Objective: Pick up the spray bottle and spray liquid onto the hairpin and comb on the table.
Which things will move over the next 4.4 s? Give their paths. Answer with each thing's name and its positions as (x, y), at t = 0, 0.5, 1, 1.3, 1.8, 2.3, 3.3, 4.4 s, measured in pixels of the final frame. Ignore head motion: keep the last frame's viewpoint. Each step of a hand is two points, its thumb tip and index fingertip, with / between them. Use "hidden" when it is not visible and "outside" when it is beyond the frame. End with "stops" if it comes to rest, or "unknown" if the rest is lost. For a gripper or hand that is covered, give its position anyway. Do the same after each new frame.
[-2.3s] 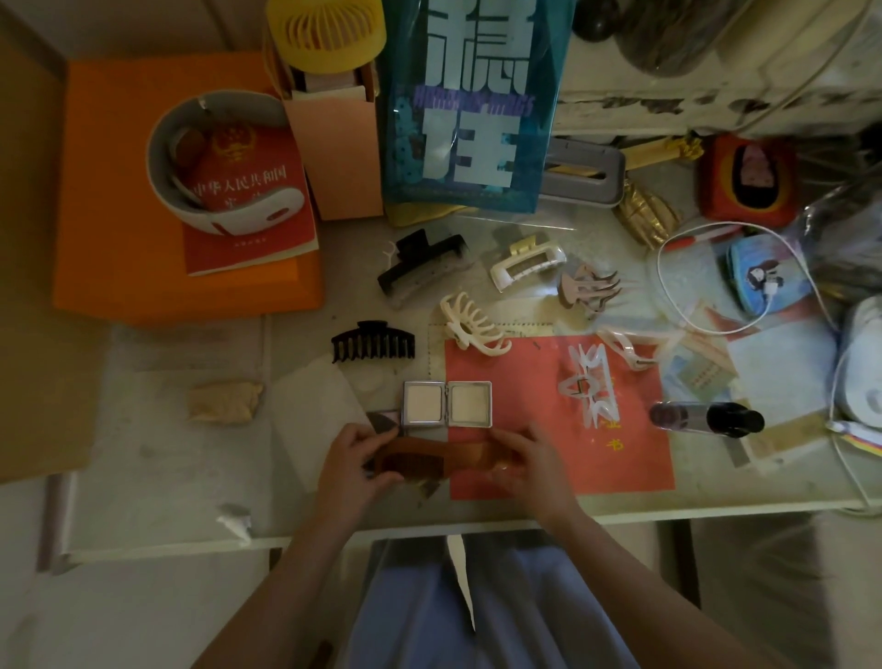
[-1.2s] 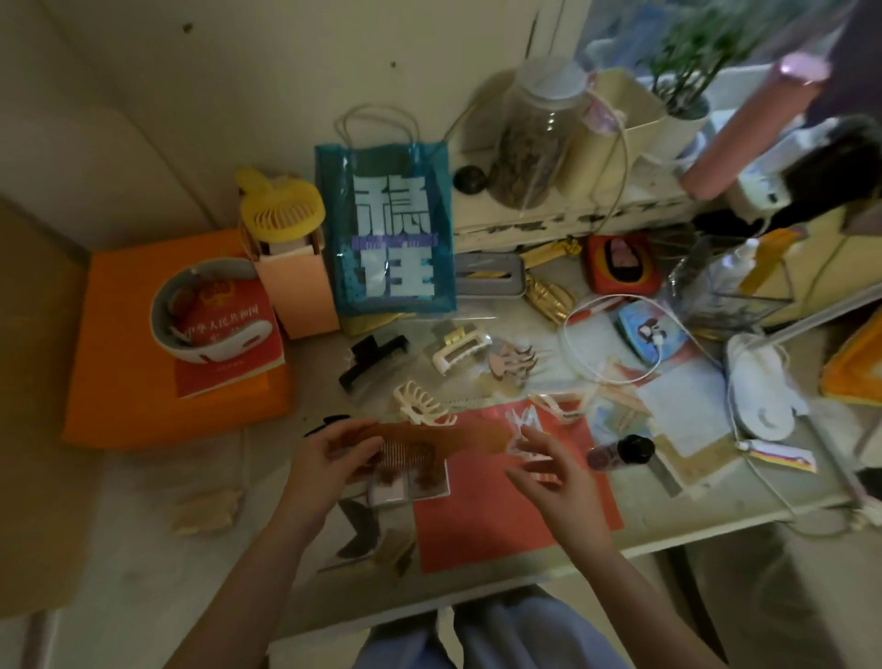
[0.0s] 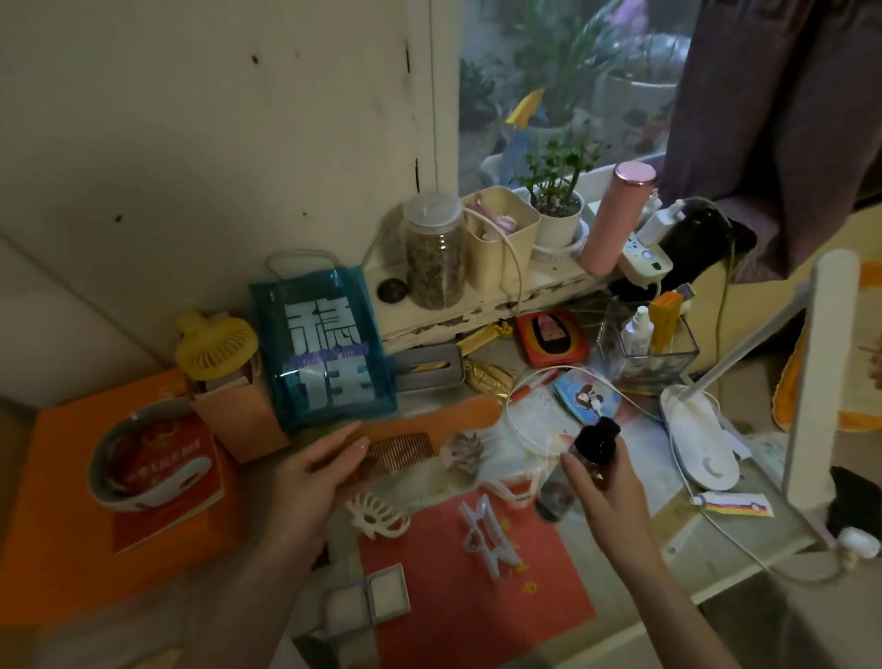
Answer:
brown wooden comb: (422, 433) (374, 264) (272, 21) outside outside outside (334, 42) (417, 426)
clear spray bottle with black pump: (576, 469) (523, 377) (435, 87) outside outside outside (538, 134) (542, 409)
left hand: (366, 442)/(364, 417) (286, 287)/(288, 266) (112, 31)/(134, 2) outside outside outside (148, 40)/(188, 19) (353, 445)/(356, 418)
right hand: (561, 455)/(571, 436) (511, 318)/(540, 214) (359, 21)/outside outside outside outside (520, 80)/outside (523, 412)/(543, 379)

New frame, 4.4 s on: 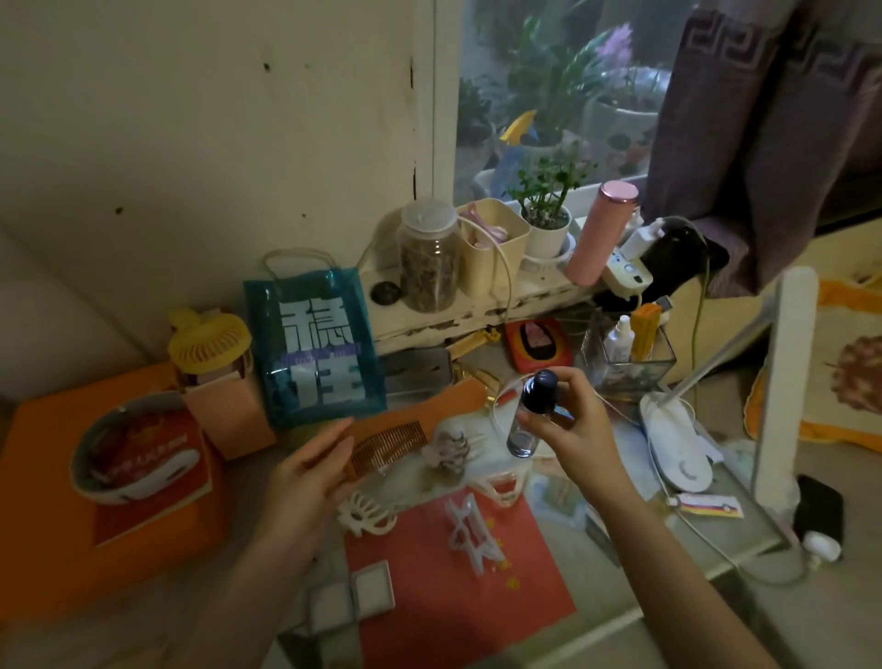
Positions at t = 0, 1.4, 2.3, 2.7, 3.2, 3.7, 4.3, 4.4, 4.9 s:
brown wooden comb: (413, 426) (440, 555) (419, 606) (408, 651) outside (378, 665) (378, 661) (378, 660) (380, 651)
clear spray bottle with black pump: (532, 414) (548, 513) stops
left hand: (352, 443)/(356, 417) (391, 566)/(395, 543) (358, 626)/(363, 600) (340, 668)/(338, 648) outside/(308, 668) outside/(300, 667) outside outside/(299, 667) (266, 621)/(232, 608)
right hand: (515, 415)/(533, 384) (532, 530)/(555, 486) (468, 608)/(469, 547) (468, 641)/(450, 600) (430, 667)/(426, 631) (420, 663)/(414, 619) (426, 654)/(419, 604) (428, 644)/(421, 596) (442, 635)/(425, 587)

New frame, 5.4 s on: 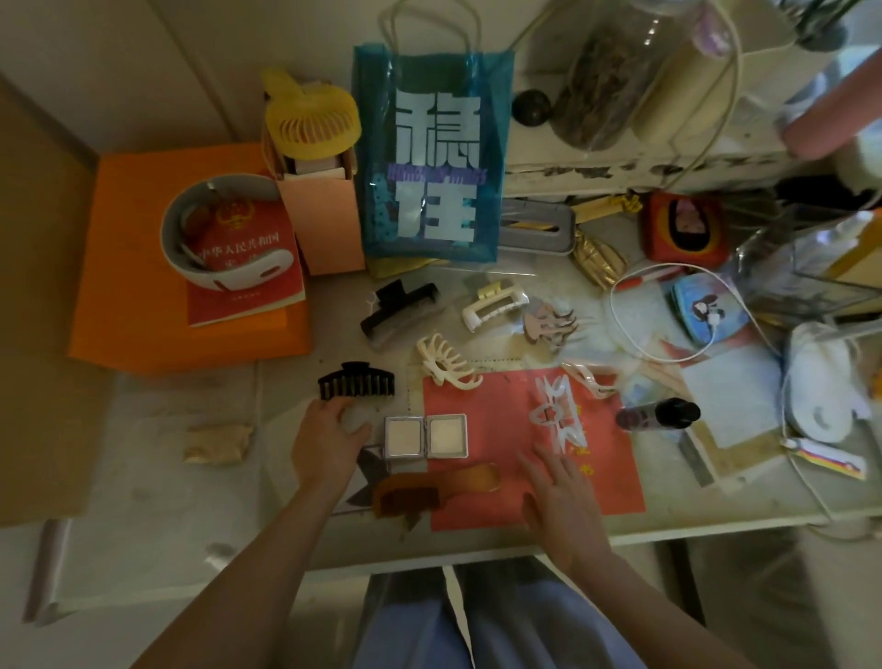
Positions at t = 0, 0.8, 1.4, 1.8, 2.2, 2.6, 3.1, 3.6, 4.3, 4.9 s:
clear spray bottle with black pump: (657, 415) (657, 415) (674, 419) (684, 381) (771, 341) (859, 286) outside outside outside outside
clear plastic bottle cap: hidden (580, 383) (652, 378) (738, 317) (835, 246) outside outside outside outside outside
left hand: (368, 420)/(350, 399) (589, 390)/(589, 366) (648, 392)/(657, 360) (720, 326)/(737, 288) (796, 236)/(841, 195) outside outside outside outside outside
right hand: (527, 516)/(520, 462) (642, 467)/(669, 442) (652, 422)/(675, 398) (664, 393)/(681, 359) (735, 348)/(759, 303) (818, 306)/(841, 243) outside outside outside outside

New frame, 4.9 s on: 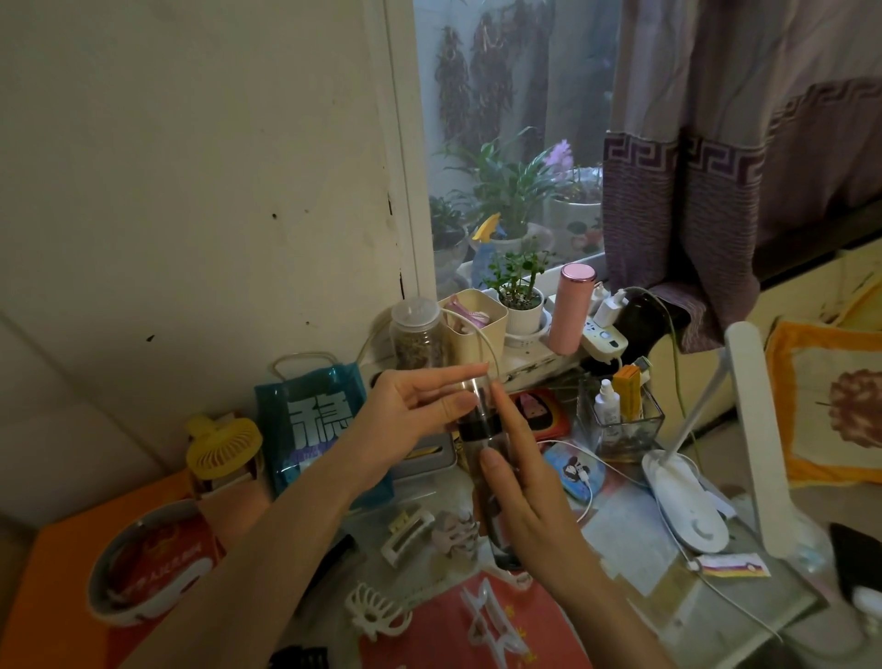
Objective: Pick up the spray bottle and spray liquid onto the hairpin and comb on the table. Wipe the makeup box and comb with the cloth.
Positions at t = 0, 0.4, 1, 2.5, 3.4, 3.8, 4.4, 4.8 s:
clear spray bottle with black pump: (491, 469) (442, 495) (267, 657) outside outside stops
clear plastic bottle cap: (475, 395) (424, 432) (221, 620) outside outside stops
left hand: (470, 398)/(488, 362) (421, 421)/(438, 395) (222, 630)/(209, 589) outside outside outside outside outside
right hand: (482, 447)/(495, 380) (429, 477)/(445, 403) outside/(226, 621) outside outside outside outside outside

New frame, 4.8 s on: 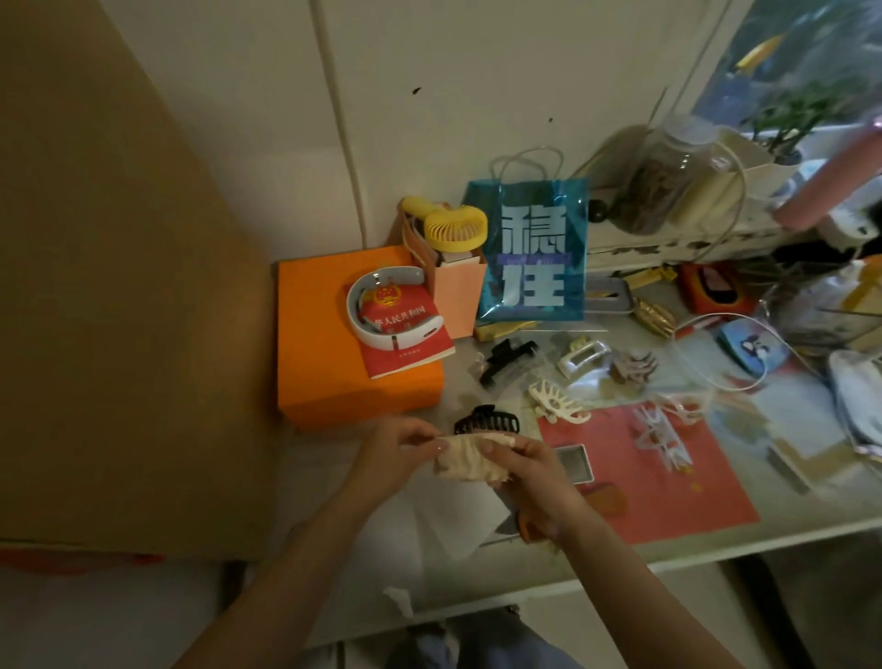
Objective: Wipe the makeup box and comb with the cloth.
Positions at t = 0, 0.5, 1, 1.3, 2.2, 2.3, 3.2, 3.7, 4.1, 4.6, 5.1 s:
folded beige cloth: (474, 457) (576, 476) (632, 470) (644, 476) (712, 374) (725, 356) (797, 197) (807, 165) (833, 172) (849, 184) (850, 172)
silver hinged makeup compact: (568, 465) (568, 465) (568, 465) (558, 467) (606, 387) (617, 368) (747, 218) (769, 196) (799, 175) (820, 178) (822, 194)
left hand: (445, 444)/(448, 436) (533, 466)/(536, 461) (527, 473)/(515, 469) (527, 459)/(520, 462) (557, 375)/(569, 380) (567, 358)/(581, 365) (674, 202)/(704, 193) (694, 181)/(724, 168) (714, 162)/(749, 150) (732, 165)/(769, 148) (744, 181)/(778, 167)
right hand: (478, 447)/(467, 444) (582, 464)/(571, 468) (632, 461)/(622, 466) (645, 467)/(633, 470) (721, 366)/(698, 364) (736, 348)/(712, 349) (786, 234)/(780, 191) (791, 208)/(774, 162) (834, 209)/(786, 175) (837, 231)/(810, 190) (846, 206)/(820, 166)

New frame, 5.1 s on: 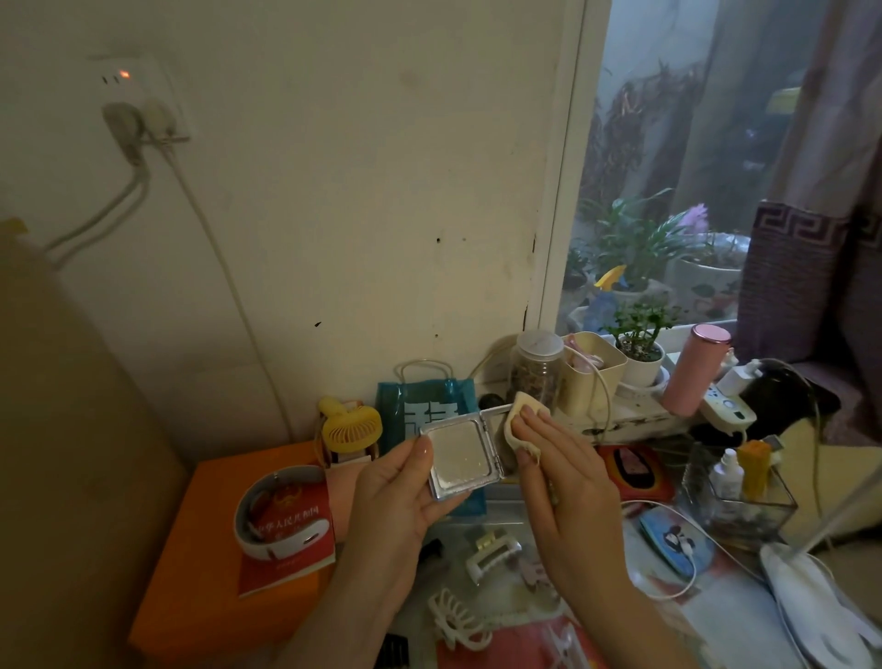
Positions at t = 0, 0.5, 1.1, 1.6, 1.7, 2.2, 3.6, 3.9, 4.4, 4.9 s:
folded beige cloth: (524, 422) (505, 429) (555, 455) (479, 454) (477, 455) (456, 444) (456, 450) (444, 455) (459, 492) (507, 486)
silver hinged makeup compact: (485, 447) (480, 448) (493, 453) (491, 474) (486, 473) (476, 466) (470, 457) (479, 458) (484, 458) (484, 473)
left hand: (431, 436)/(453, 425) (429, 436)/(450, 427) (439, 439)/(455, 430) (447, 457)/(471, 449) (444, 455)/(469, 444) (425, 432)/(459, 434) (422, 439)/(444, 440) (421, 432)/(447, 439) (430, 439)/(449, 451) (430, 447)/(454, 453)
right hand: (522, 451)/(513, 413) (502, 464)/(495, 421) (566, 481)/(543, 434) (481, 483)/(467, 438) (478, 480)/(465, 436) (458, 471)/(437, 424) (458, 471)/(440, 434) (442, 486)/(429, 433) (454, 540)/(436, 486) (502, 525)/(494, 475)

